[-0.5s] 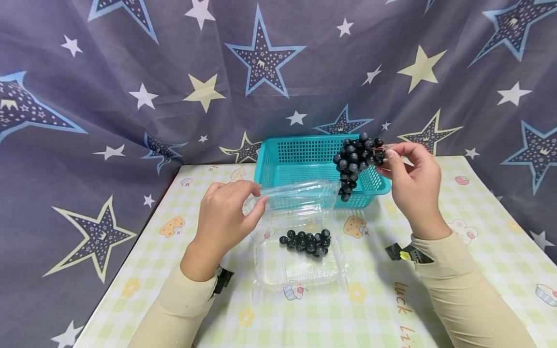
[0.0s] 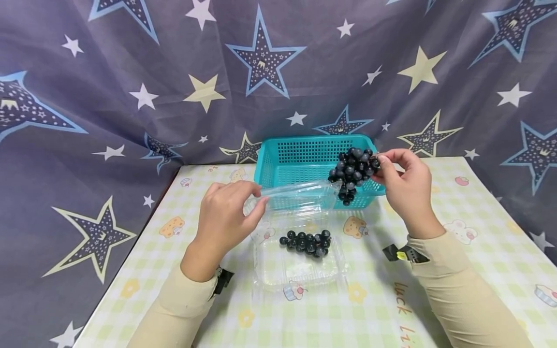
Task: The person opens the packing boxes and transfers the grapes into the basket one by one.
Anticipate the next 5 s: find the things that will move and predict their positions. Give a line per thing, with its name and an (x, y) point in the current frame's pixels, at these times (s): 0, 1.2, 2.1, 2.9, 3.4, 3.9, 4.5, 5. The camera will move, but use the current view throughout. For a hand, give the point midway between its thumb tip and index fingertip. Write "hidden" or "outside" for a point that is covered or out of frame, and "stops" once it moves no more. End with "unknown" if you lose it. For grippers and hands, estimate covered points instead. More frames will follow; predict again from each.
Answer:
large bunch of dark grapes: (353, 172) (352, 173) (355, 176) (353, 178) (355, 180) (352, 180) (348, 180) (346, 181)
right hand: (372, 158) (364, 166) (362, 169) (359, 174) (357, 177) (355, 181) stops

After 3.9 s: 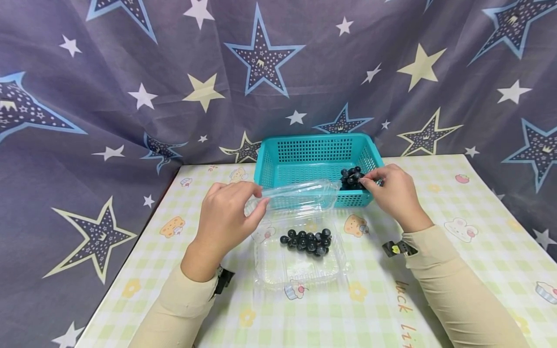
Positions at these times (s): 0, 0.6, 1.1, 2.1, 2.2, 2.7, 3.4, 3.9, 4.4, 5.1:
large bunch of dark grapes: (352, 179) (348, 179) (346, 180) (334, 182) stops
left hand: (256, 196) (257, 196) (257, 196) (256, 196) (256, 196) (257, 196) (251, 187) (242, 185) (240, 183) (239, 182)
right hand: (355, 180) (352, 182) (353, 182) (352, 185) (352, 186) (350, 185) (343, 199) (340, 222) (336, 230) (329, 234)

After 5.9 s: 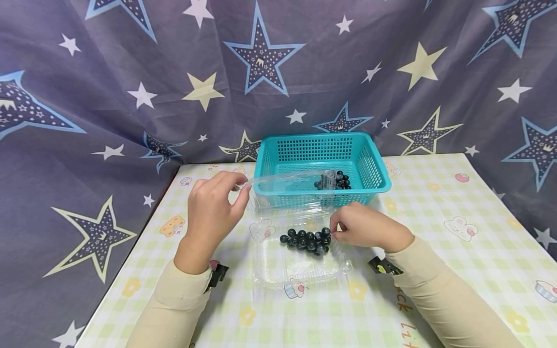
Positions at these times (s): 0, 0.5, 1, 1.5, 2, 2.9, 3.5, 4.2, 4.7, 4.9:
right hand: (326, 234) (324, 236) (323, 236) (324, 237) (321, 235) (318, 232) (320, 230) (317, 227) (315, 224) (316, 222)

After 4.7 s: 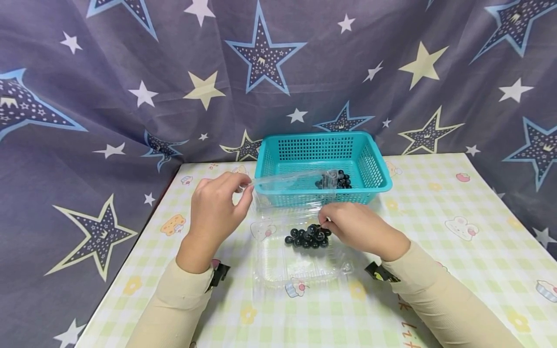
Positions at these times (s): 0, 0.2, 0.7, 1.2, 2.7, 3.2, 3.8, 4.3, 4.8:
small bunch of dark grapes: (309, 237) (312, 236) (319, 231) (328, 224) (340, 207) (347, 201) (356, 189) (362, 181) (367, 174)
right hand: (316, 224) (317, 221) (320, 217) (326, 210) (342, 191) (348, 186) (362, 173) (374, 164) (381, 160)

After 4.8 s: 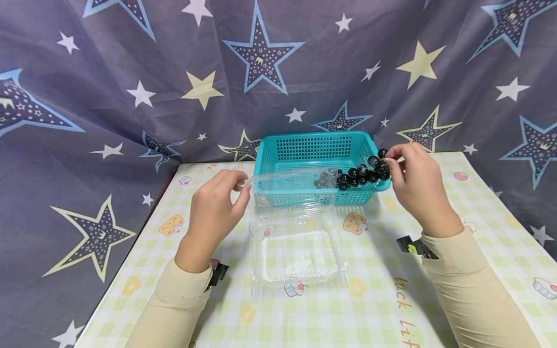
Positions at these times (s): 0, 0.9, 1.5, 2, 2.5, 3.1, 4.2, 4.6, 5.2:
right hand: (379, 159) (372, 163) (370, 165) (368, 167) (368, 169) (370, 171) (367, 177) (366, 178) (361, 179)

